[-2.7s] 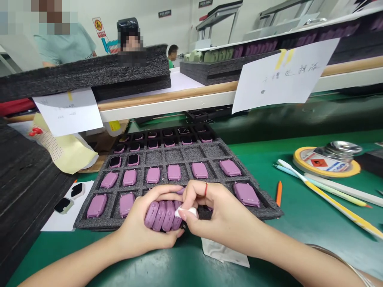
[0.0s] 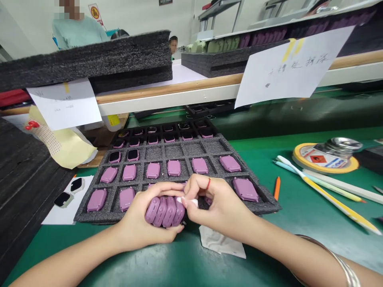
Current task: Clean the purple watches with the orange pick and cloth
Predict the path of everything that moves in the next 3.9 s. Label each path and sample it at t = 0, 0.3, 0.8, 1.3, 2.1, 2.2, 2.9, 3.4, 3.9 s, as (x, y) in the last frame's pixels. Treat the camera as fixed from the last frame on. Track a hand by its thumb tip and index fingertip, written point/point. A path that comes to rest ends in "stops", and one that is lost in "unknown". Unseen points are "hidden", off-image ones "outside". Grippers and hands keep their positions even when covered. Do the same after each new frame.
small white folded wipe: (188, 202) (190, 182) (180, 202) (181, 206) (178, 211) (181, 211) (168, 218) (176, 197) (180, 213)
left hand: (181, 229)/(182, 188) (182, 230)/(182, 190) (179, 227)/(178, 185) (180, 227)/(178, 182) (180, 228)/(180, 184) (180, 228)/(180, 184) (179, 229)/(178, 181) (185, 230)/(177, 179) (184, 228)/(179, 193)
right hand: (184, 205)/(192, 206) (191, 180)/(194, 184) (184, 198)/(181, 205) (184, 200)/(184, 205) (178, 206)/(181, 209) (178, 203)/(181, 205) (172, 208)/(174, 211) (176, 189)/(177, 194) (182, 204)/(182, 208)

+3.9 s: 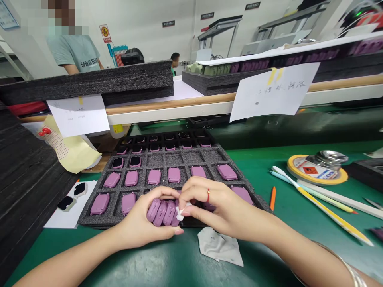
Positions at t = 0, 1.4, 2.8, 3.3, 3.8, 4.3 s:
stack of purple watches: (163, 213) (161, 209) (158, 217) (158, 219) (162, 221) (163, 221)
small white folded wipe: (180, 213) (279, 201) stops
crumpled white cloth: (220, 247) (191, 212) (213, 262) stops
left hand: (183, 231)/(179, 197) (182, 229)/(176, 199) (180, 238)/(170, 203) (185, 242)/(171, 203) (188, 246)/(175, 206) (189, 248)/(177, 201)
right hand: (182, 207)/(182, 211) (198, 218)/(190, 222) (191, 186)/(185, 191) (174, 182)/(161, 184) (160, 199)/(156, 176) (162, 209)/(157, 175)

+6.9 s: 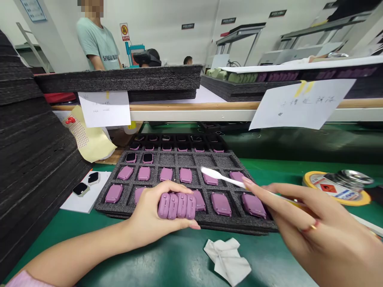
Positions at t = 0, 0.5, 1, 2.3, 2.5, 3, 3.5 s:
stack of purple watches: (177, 206) (177, 208) (178, 210) (188, 209) (187, 209) (187, 208) (180, 209)
yellow and white toothbrush: hidden (271, 199) hidden (321, 219) stops
left hand: (200, 228)/(187, 195) (198, 229)/(188, 197) (197, 231)/(189, 198) (206, 246)/(195, 198) (204, 250)/(198, 197) (200, 233)/(196, 194) (204, 236)/(205, 203)

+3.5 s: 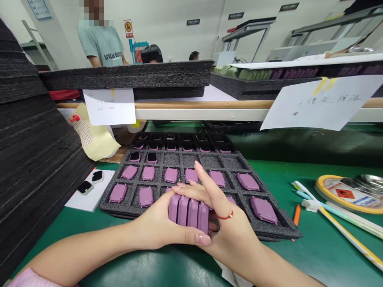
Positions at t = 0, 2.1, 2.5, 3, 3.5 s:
stack of purple watches: (189, 213) (187, 202) (183, 201) stops
left hand: (216, 244)/(215, 207) (194, 239)/(191, 197) (201, 222)/(188, 196) (202, 216)/(190, 194) (203, 216)/(189, 197)
right hand: (179, 220)/(196, 164) (113, 145)/(117, 146) (191, 171)/(195, 170) (187, 192)/(188, 198) (188, 194)/(188, 198)

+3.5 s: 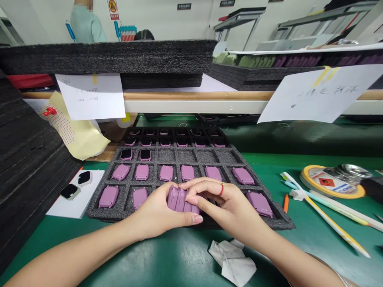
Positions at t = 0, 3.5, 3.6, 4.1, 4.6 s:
stack of purple watches: (183, 201) (169, 190) (172, 189) (204, 195) (212, 205)
right hand: (188, 196)/(187, 201) (170, 215)/(162, 166) (168, 214)/(162, 163) (185, 213)/(196, 146) (188, 221)/(204, 147)

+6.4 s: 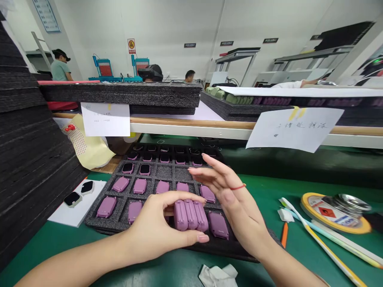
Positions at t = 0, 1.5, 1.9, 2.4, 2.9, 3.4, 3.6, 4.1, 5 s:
stack of purple watches: (191, 216) (190, 217) (191, 220) (183, 217) (188, 220) (188, 223) stops
orange pick: (284, 236) hidden (303, 250) outside outside (235, 219) (237, 233) (244, 248) (243, 242)
left hand: (212, 235)/(205, 202) (206, 235)/(197, 197) (206, 240)/(201, 209) (203, 233)/(192, 206) (203, 243)/(197, 212) (207, 250)/(200, 216) stops
right hand: (219, 193)/(203, 158) (225, 199)/(222, 194) (282, 235)/(288, 230) (361, 186)/(369, 183) (338, 181)/(342, 184) (208, 223)/(205, 236) (209, 234)/(205, 241) (203, 232)/(203, 242) (204, 231)/(206, 242)

